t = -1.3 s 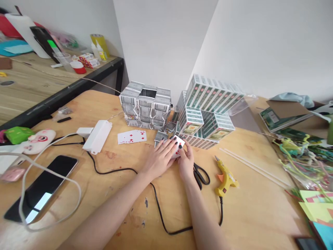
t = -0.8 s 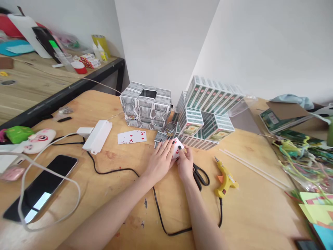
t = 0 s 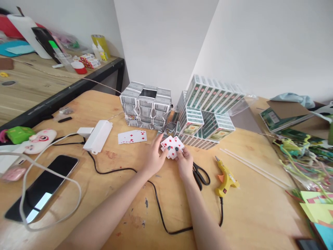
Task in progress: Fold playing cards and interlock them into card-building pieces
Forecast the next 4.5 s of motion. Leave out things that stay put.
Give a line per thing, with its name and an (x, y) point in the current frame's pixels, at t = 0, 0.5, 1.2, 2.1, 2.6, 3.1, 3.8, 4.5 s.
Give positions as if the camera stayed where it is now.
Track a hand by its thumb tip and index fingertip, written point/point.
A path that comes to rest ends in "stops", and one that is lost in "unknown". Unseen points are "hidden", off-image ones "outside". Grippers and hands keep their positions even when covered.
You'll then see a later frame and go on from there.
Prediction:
left hand: (168, 149)/(164, 134) (165, 146)/(164, 136) (166, 147)/(167, 142) (165, 147)/(167, 144) (165, 147)/(167, 144) (163, 147)/(167, 145) (161, 149)/(165, 146) (160, 147)/(164, 147)
right hand: (177, 148)/(177, 145) (175, 149)/(177, 144) (173, 150)/(172, 150) stops

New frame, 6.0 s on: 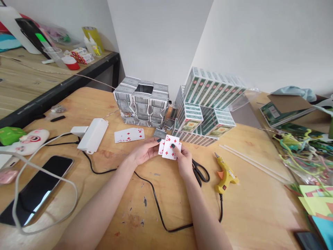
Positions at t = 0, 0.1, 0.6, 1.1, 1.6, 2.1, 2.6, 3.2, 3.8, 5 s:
left hand: (160, 142)/(161, 140) (160, 144)/(161, 142) (160, 145)/(161, 143) (160, 144)/(160, 143) (162, 145)/(163, 141) (167, 146)/(166, 137) (163, 145)/(165, 146) (166, 147)/(167, 147) (168, 147)/(167, 148) (163, 143)/(165, 146)

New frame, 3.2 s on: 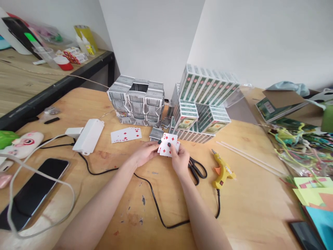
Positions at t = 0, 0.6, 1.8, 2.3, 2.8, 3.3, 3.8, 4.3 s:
left hand: (163, 145)/(164, 146) (165, 146)/(164, 147) (160, 142)/(162, 145) (163, 147)/(165, 144) (163, 146)/(164, 146) (165, 147)/(161, 152) (165, 147)/(158, 156) (164, 147)/(158, 155)

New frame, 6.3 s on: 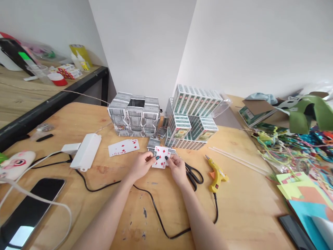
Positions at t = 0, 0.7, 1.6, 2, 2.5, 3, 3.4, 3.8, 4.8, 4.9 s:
crossed pair of red diamond playing cards: (161, 157) (158, 166) (161, 172) (161, 169) (162, 165) (162, 166) (164, 159) (162, 161) stops
left hand: (157, 158)/(152, 163) (158, 158)/(157, 161) (162, 160)/(159, 165) (160, 158)/(158, 163) (159, 161)/(163, 159) (157, 163)/(163, 162) (161, 158)/(161, 150) (158, 155)/(159, 152) (158, 156)/(157, 157) (158, 157)/(158, 156)
right hand: (167, 158)/(166, 159) (167, 159)/(164, 160) (166, 166)/(165, 165) (168, 165)/(164, 162) (170, 161)/(168, 161) (170, 161)/(168, 162) (172, 156)/(171, 157) (169, 157)/(165, 156) stops

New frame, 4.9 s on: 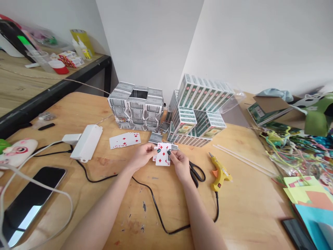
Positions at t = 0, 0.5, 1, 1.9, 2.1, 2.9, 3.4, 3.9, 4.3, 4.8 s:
left hand: (160, 152)/(159, 152) (160, 153)/(158, 152) (160, 152)/(158, 153) (162, 154)/(161, 153) (162, 153)/(161, 154) (160, 154)/(162, 156) (159, 154)/(162, 156) (157, 152)/(161, 146) (156, 151)/(159, 145) (158, 152)/(161, 143)
right hand: (170, 153)/(169, 155) (169, 153)/(169, 155) (169, 154)/(169, 155) (170, 153)/(171, 154) (171, 153)/(171, 153) (173, 156)/(173, 154) (169, 158)/(168, 154) (168, 157)/(166, 153) (165, 158)/(163, 155) (164, 160)/(161, 154)

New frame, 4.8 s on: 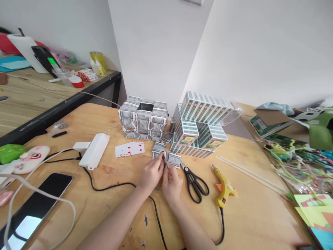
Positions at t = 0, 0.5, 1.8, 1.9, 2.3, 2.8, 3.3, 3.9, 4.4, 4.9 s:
crossed pair of red diamond playing cards: (165, 160) (170, 159) (170, 159) (170, 159) (169, 159) (172, 159) (172, 159) (170, 160) (169, 163) (167, 165)
left hand: (162, 162)/(165, 153) (164, 160)/(167, 154) (164, 162)/(167, 158) (163, 162)/(166, 158) (160, 162)/(164, 159) (163, 161)/(165, 157) (162, 161)/(163, 161) (161, 162)/(162, 165) stops
right hand: (167, 170)/(164, 164) (173, 165)/(171, 167) (173, 165)/(172, 167) (173, 165)/(172, 167) (169, 164)/(169, 174) (176, 161)/(172, 162) (174, 162)/(170, 163) (173, 162)/(173, 171) (172, 162)/(168, 165) (169, 163)/(170, 169)

